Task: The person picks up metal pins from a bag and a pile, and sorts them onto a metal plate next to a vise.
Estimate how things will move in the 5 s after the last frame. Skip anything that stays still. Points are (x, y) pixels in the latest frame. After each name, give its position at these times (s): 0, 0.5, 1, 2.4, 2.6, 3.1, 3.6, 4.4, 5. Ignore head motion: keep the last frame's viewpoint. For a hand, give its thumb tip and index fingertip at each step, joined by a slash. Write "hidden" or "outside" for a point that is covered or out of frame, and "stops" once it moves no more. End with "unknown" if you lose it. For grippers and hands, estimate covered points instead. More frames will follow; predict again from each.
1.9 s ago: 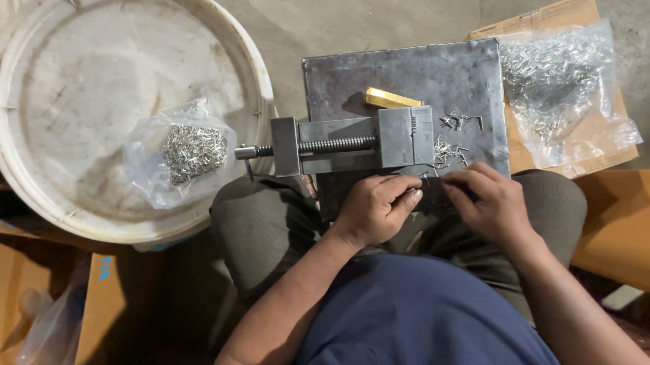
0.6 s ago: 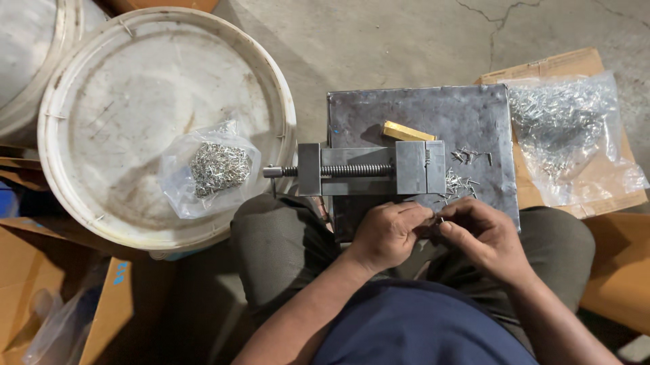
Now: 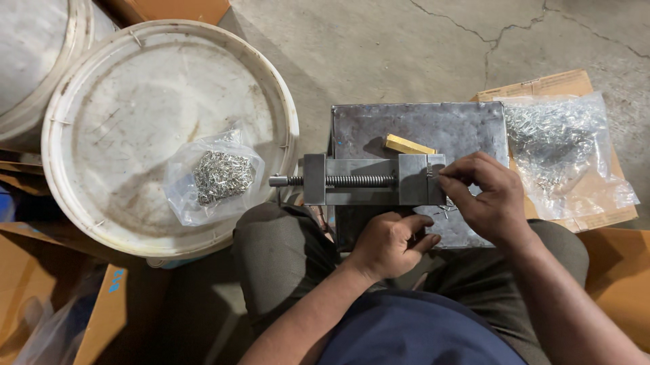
small metal pin: hidden hidden hidden hidden (441, 213) (426, 211) (433, 229) (434, 226) (439, 176)
left hand: (438, 239)/(431, 226) (439, 240)/(433, 226) (440, 239)/(434, 226) (428, 238)/(422, 227) (424, 235)/(420, 226) (422, 236)/(421, 228) (430, 241)/(429, 223) (429, 241)/(429, 228) (438, 239)/(432, 222)
right hand: (444, 180)/(447, 174) (442, 176)/(444, 170) (443, 170)/(445, 165) (472, 210)/(474, 200) (449, 219)/(451, 211) (433, 221)/(432, 212) (445, 227)/(439, 229) (442, 229)/(438, 227) (448, 184)/(451, 178)

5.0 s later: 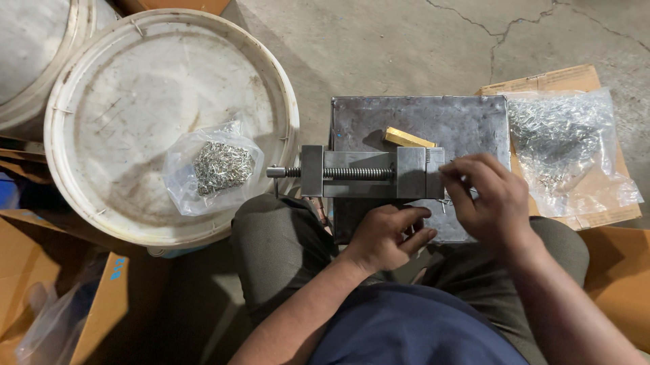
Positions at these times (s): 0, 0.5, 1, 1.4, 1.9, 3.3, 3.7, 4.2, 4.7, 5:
small metal pin: hidden hidden hidden (449, 204) (431, 224) hidden hidden hidden hidden hidden
small metal pin: hidden hidden hidden hidden hidden hidden hidden (465, 201) (432, 226) (431, 222)
right hand: (446, 179)/(448, 173) (443, 171)/(441, 159) (475, 210)/(478, 203) (453, 210)/(457, 206) (439, 226)/(435, 227) (463, 172)/(463, 163) (483, 204)/(487, 197) (469, 208)/(472, 202) (443, 226)/(438, 227) (440, 225)/(444, 220)

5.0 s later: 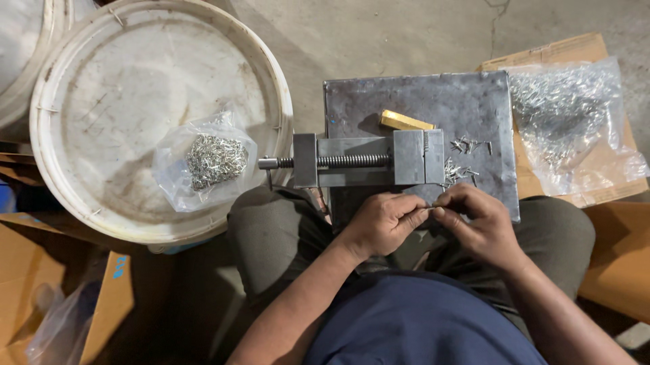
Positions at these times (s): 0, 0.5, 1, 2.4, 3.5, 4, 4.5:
small metal pin: (431, 208) (430, 151) (432, 151) hidden hidden hidden hidden
small metal pin: hidden hidden hidden (445, 194) (432, 214) (441, 183) (430, 150)
right hand: (440, 210)/(444, 205) (441, 157)/(444, 149) (441, 155)/(444, 148) (452, 199)/(455, 193) (444, 216)/(442, 217) (444, 191)/(447, 184) (439, 159)/(438, 150)

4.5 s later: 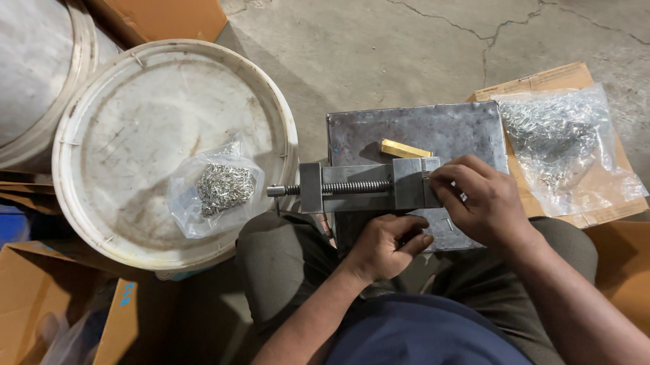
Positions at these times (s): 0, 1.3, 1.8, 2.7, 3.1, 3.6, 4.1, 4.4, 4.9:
small metal pin: hidden (426, 231) (431, 232) (430, 181) stops
left hand: (428, 241)/(425, 227) (438, 248)/(423, 238) (432, 241)/(419, 242) (436, 243)/(431, 233) stops
right hand: (436, 185)/(435, 176) (436, 231)/(438, 227) (444, 239)/(442, 228) (440, 189)/(439, 182) stops

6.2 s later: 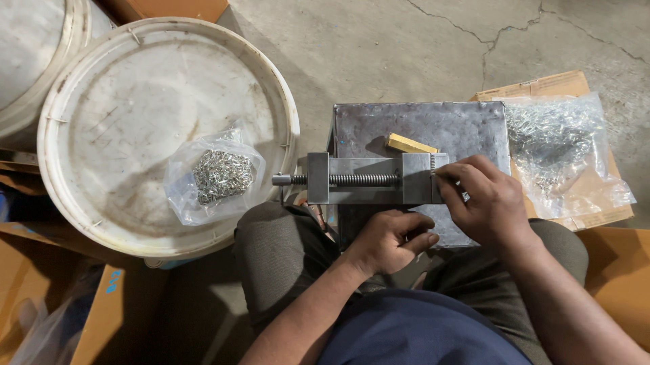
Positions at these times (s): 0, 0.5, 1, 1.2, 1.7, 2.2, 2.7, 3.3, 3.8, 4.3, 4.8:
small metal pin: hidden hidden hidden hidden hidden hidden (458, 198) (434, 232) (426, 237) (434, 184) (435, 176)
left hand: (437, 241)/(432, 230) (429, 240)/(425, 228) (420, 237)/(414, 226) (418, 237)/(412, 227) (417, 239)/(411, 225) (423, 241)/(418, 230) (431, 243)/(424, 229) (438, 249)/(435, 231) (432, 243)/(428, 236) (431, 238)/(422, 222) (434, 237)/(426, 224)
right hand: (442, 183)/(442, 172) (491, 193)/(495, 185) (458, 203)/(462, 194) (455, 204)/(459, 200) (433, 206)/(437, 189) (455, 182)/(455, 174) (465, 204)/(468, 193) (433, 234)/(428, 212) (433, 238)/(423, 228) (445, 192)/(449, 186) (445, 182)/(448, 176)

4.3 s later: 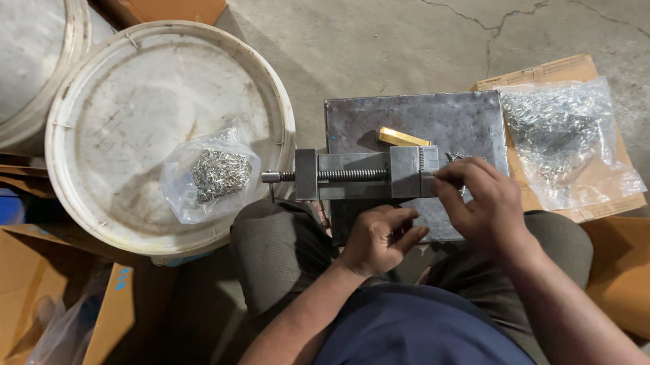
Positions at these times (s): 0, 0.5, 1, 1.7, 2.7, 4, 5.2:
small metal pin: hidden hidden hidden hidden (428, 226) (433, 175) hidden
right hand: (440, 184)/(443, 178) (439, 174)/(442, 168) (439, 184)/(441, 175) (477, 192)/(479, 183) (438, 226)/(433, 225) (448, 185)/(445, 174) (443, 219)/(438, 222)

